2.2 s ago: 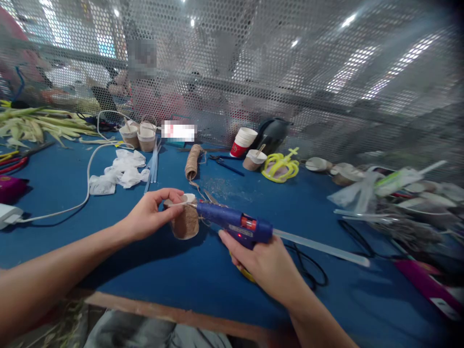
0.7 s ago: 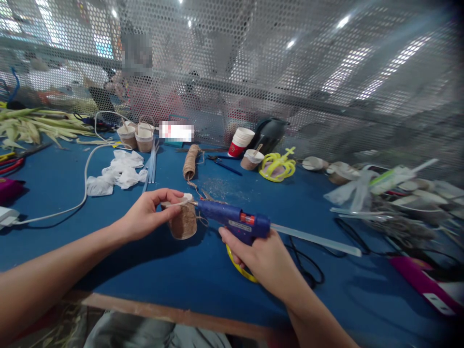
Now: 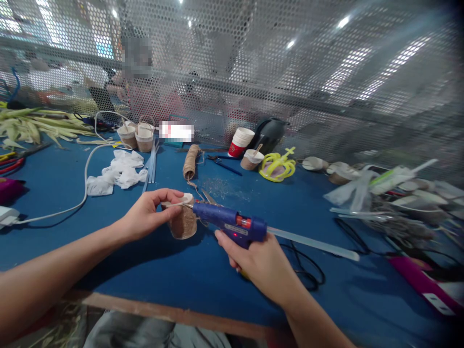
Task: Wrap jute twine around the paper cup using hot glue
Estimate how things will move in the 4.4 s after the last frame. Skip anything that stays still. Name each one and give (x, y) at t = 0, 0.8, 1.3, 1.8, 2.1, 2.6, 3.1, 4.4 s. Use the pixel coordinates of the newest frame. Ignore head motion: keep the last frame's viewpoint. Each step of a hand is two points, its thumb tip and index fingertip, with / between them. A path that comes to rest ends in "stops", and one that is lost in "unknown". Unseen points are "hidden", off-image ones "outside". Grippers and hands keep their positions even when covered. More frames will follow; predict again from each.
right hand: (217, 231)/(227, 249) (223, 227)/(236, 248) (222, 226)/(237, 250) (222, 226)/(234, 248) (222, 228)/(234, 248) (221, 229)/(231, 248) (222, 227)/(235, 249) (221, 228)/(235, 251)

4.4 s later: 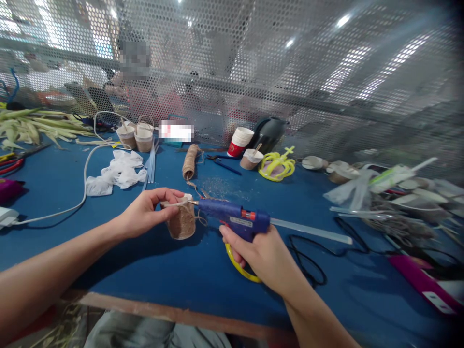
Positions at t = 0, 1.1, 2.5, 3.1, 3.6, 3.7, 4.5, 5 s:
twine-wrapped paper cup: (181, 218) (177, 219) (179, 234) (177, 245) (175, 249) (176, 246) (174, 238) (173, 237)
blue hot glue gun: (236, 216) (252, 183) (244, 197) stops
left hand: (182, 207)/(176, 210) (176, 207)/(169, 209) (181, 220)/(173, 223) (176, 225)/(171, 225) (174, 225)/(170, 224) (175, 225)/(169, 224) (179, 228)/(177, 227) (176, 226)/(172, 225)
right hand: (220, 227)/(234, 250) (245, 186)/(252, 197) (201, 218)/(205, 222) (201, 221)/(193, 216) (200, 227)/(198, 230) (200, 226)/(198, 229) (190, 222)/(188, 224) (191, 222)/(185, 222)

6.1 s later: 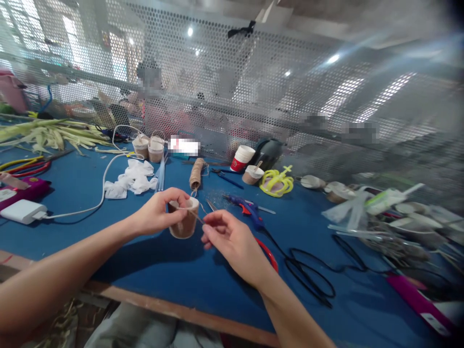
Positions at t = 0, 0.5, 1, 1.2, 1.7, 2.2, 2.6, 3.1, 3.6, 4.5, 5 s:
blue hot glue gun: (246, 207) (246, 207) (246, 205) (254, 190) (239, 222) (235, 227) (235, 228) (234, 228) (239, 226) stops
right hand: (203, 227)/(203, 222) (209, 240)/(201, 225) (244, 206)/(247, 203) (250, 203)/(252, 198) (224, 232)/(227, 246) (223, 239)/(220, 241) (223, 236)/(224, 243) (222, 238)/(222, 244) (226, 235)/(234, 255) (227, 233)/(230, 250) (227, 231)/(231, 249)

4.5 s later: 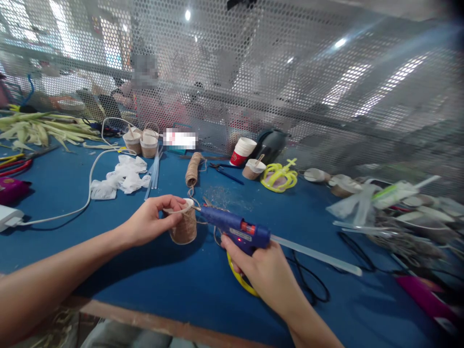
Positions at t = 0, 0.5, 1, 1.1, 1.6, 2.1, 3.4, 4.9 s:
blue hot glue gun: (236, 228) (236, 226) (236, 225) (236, 225) (235, 227) (236, 229) (230, 236) (237, 228)
right hand: (224, 237)/(228, 255) (224, 234)/(229, 254) (223, 233)/(227, 251) (223, 233)/(227, 250) (223, 235)/(225, 253) (223, 236)/(226, 255) (218, 246)/(220, 261) (224, 236)/(228, 253)

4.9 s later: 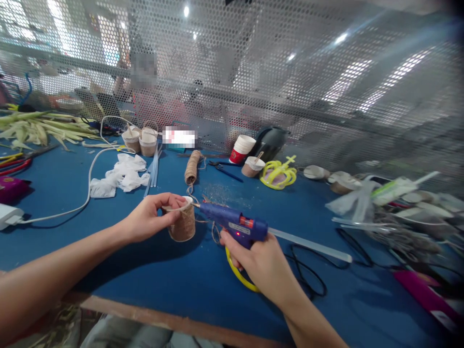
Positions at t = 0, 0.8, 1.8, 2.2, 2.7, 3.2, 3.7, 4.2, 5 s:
twine-wrapped paper cup: (182, 220) (180, 221) (176, 227) (179, 233) (180, 247) (183, 253) (189, 236) (186, 241) (185, 240)
blue hot glue gun: (235, 223) (257, 197) (247, 202) stops
left hand: (184, 212)/(179, 215) (182, 210)/(175, 215) (179, 216)/(172, 220) (182, 221)/(174, 226) (180, 227)/(172, 231) (178, 230)/(176, 230) (172, 192)/(171, 199) (191, 235)/(189, 231) (188, 230)/(185, 233)
right hand: (222, 232)/(227, 249) (244, 203)/(245, 212) (199, 218)/(200, 228) (206, 218)/(209, 224) (203, 223)/(197, 217) (206, 228)/(205, 232) (205, 225)/(203, 228) (198, 228)/(193, 230) (195, 232)/(192, 229)

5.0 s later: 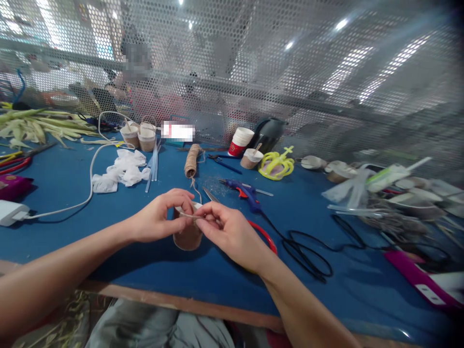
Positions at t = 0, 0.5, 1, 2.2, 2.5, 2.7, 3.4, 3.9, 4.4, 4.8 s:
twine-wrapped paper cup: (188, 229) (190, 211) stops
blue hot glue gun: (246, 191) (246, 191) (245, 190) (234, 214) (234, 215) (236, 215) (240, 213) stops
left hand: (190, 219)/(188, 223) (186, 202)/(180, 204) (186, 211)/(182, 213) (186, 201)/(179, 203) (186, 201)/(179, 204) (186, 201)/(179, 204) (187, 202)/(181, 207) stops
right hand: (197, 221)/(195, 218) (199, 245)/(189, 245) (246, 191)/(247, 191) (221, 223)/(222, 234) (222, 223)/(218, 224) (223, 226)/(217, 227) (226, 222)/(230, 236) (226, 224)/(227, 233) (228, 221)/(237, 238) (228, 223)/(241, 244)

